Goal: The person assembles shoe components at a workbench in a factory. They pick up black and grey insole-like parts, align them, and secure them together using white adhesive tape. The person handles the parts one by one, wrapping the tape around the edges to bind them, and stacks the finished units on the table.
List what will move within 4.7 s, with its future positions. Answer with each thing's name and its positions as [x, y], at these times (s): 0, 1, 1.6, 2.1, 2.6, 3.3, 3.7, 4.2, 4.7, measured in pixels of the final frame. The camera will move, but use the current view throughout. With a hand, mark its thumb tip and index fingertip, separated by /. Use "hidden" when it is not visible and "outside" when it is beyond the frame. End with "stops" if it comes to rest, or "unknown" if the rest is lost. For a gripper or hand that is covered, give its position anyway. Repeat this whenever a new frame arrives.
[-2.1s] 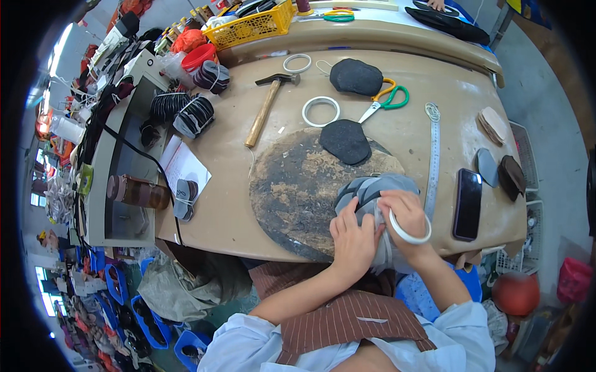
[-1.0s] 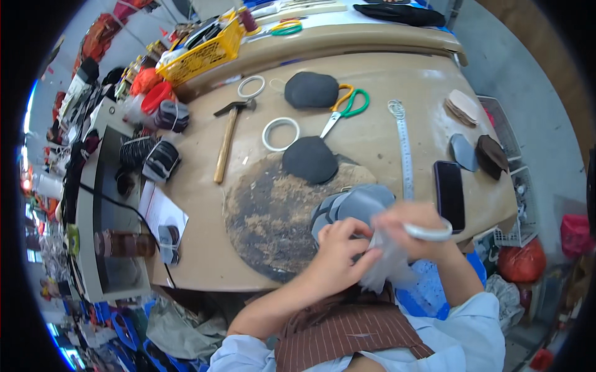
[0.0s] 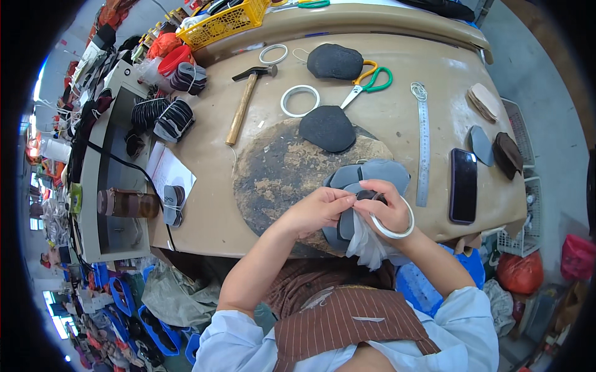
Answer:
white tape roll with trailing backing: [393, 217] [442, 262] [391, 211] [405, 227] [434, 231] [378, 226] [374, 226] [372, 226] [435, 270]
black and grey insole piece: [359, 203] [338, 122] [338, 122] [338, 122] hidden hidden hidden hidden hidden
black and grey insole piece: hidden [360, 209] [353, 206] [364, 201] [341, 122] [341, 122] [341, 122] [341, 122] hidden
black and grey insole piece: hidden [330, 229] [330, 229] [330, 229] [340, 211] [334, 219] [334, 223] [335, 224] [338, 151]
left hand: [354, 196]/[362, 208] [336, 107]/[327, 92] [363, 220]/[353, 211] [353, 180]/[355, 171] [370, 219]/[370, 205] [335, 218]/[324, 202] [325, 205]/[335, 214] [327, 205]/[335, 214] [312, 134]/[314, 127]
right hand: [359, 208]/[360, 206] [407, 276]/[406, 268] [359, 200]/[360, 196] [374, 221]/[379, 219] [390, 231]/[384, 220] [347, 217]/[345, 211] [342, 223]/[337, 218] [340, 222]/[341, 218] [407, 283]/[410, 278]

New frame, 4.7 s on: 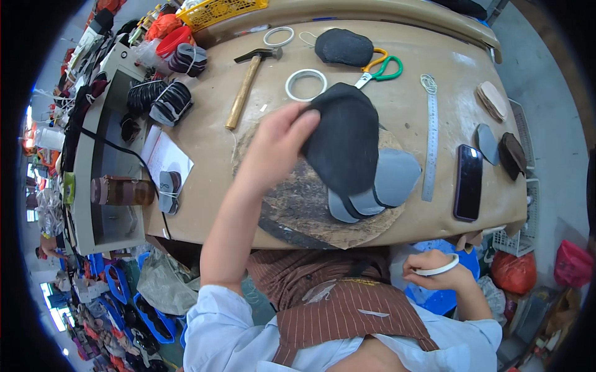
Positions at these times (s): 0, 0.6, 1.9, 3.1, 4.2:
white tape roll with trailing backing: [436, 265] [415, 158] [380, 164] [404, 182] hidden
black and grey insole piece: [342, 139] [334, 107] hidden hidden hidden
black and grey insole piece: [396, 177] [376, 170] [336, 107] hidden hidden
black and grey insole piece: hidden hidden [348, 178] [344, 189] [344, 171]
left hand: [315, 121]/[317, 114] [393, 185]/[382, 180] [365, 192]/[355, 189] [373, 213]/[369, 209] [355, 168]/[335, 161]
right hand: [408, 277]/[411, 272] [392, 148]/[392, 143] [356, 161]/[354, 154] [373, 177]/[364, 165] [345, 183]/[339, 169]

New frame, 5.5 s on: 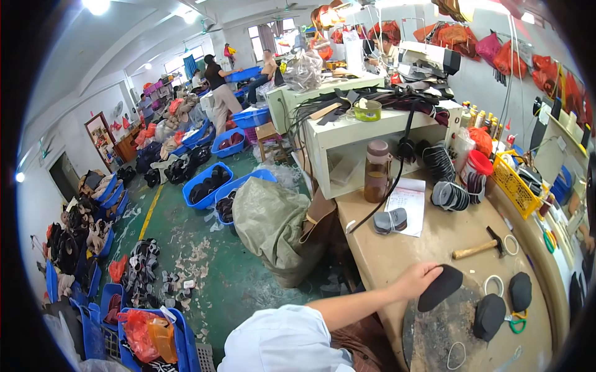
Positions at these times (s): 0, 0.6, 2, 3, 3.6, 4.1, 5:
stack of black insole pieces: [489, 317] [489, 317] [485, 328] [540, 354] stops
stack of black insole pieces: [520, 291] [520, 291] [520, 291] [520, 290] [512, 288] [508, 287] [542, 315]
black and grey insole piece: [440, 287] [442, 335] [492, 326] hidden hidden hidden hidden
left hand: [440, 270]/[443, 276] [452, 317]/[454, 320] [470, 332]/[483, 311] [409, 330]/[420, 314] [409, 334]/[419, 322] [409, 333]/[419, 324] [438, 294]/[440, 272]
right hand: outside [486, 361]/[499, 346] [500, 327]/[501, 322] [519, 289]/[522, 293] [513, 288]/[521, 285] [510, 283]/[517, 284] [533, 335]/[548, 320]

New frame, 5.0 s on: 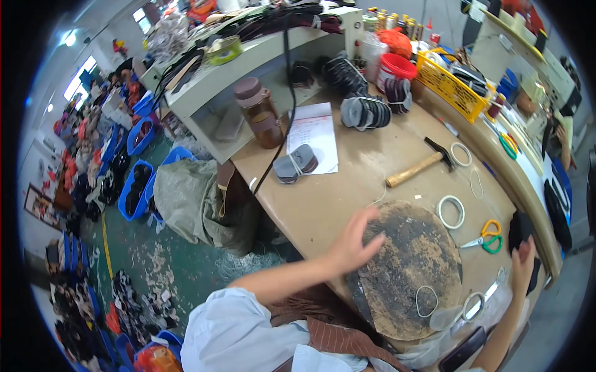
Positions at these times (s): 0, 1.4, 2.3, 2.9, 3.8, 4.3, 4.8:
thick bundle of black and grey pieces: [365, 113] [402, 142] [409, 170] [372, 285] [371, 290] [380, 280] [385, 288]
left hand: [381, 238]/[376, 211] [392, 158]/[381, 137] [394, 189]/[419, 136] [356, 286]/[364, 271] [366, 307]/[360, 256] [374, 303]/[374, 264] [374, 305]/[376, 277]
right hand: [515, 255]/[529, 238] [436, 328]/[444, 312] [463, 321]/[473, 304] [380, 299]/[409, 264] [364, 316]/[411, 289] stops

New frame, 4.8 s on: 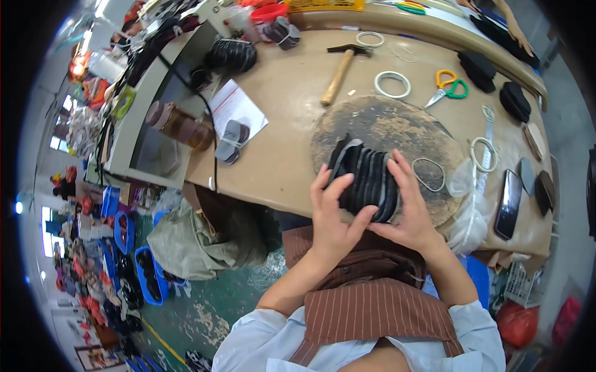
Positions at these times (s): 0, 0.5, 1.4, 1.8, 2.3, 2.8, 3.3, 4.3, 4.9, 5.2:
thick bundle of black and grey pieces: [364, 181] [353, 176] [362, 183] [354, 183] [371, 184] [370, 183] [370, 184] [376, 182] [361, 188] [363, 189]
left hand: [372, 209]/[348, 177] [366, 212]/[341, 167] [368, 215]/[365, 188] [368, 212]/[360, 187] [385, 207]/[373, 186] [387, 209]/[376, 188] [387, 212]/[376, 191] unknown
right hand: [371, 226]/[391, 161] [361, 229]/[387, 164] [369, 228]/[393, 166] [376, 221]/[391, 165] [397, 206]/[410, 173] [404, 205]/[402, 185] [405, 206]/[403, 188] [386, 216]/[399, 185] [371, 221]/[378, 185] [380, 224]/[386, 190]

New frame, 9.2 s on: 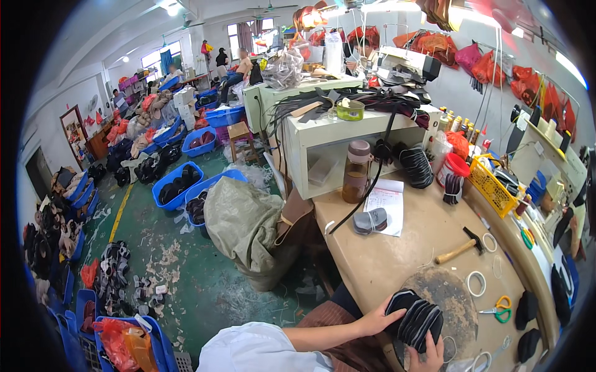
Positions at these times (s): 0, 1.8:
left hand: [404, 310]/[406, 293] [402, 331]/[396, 299]

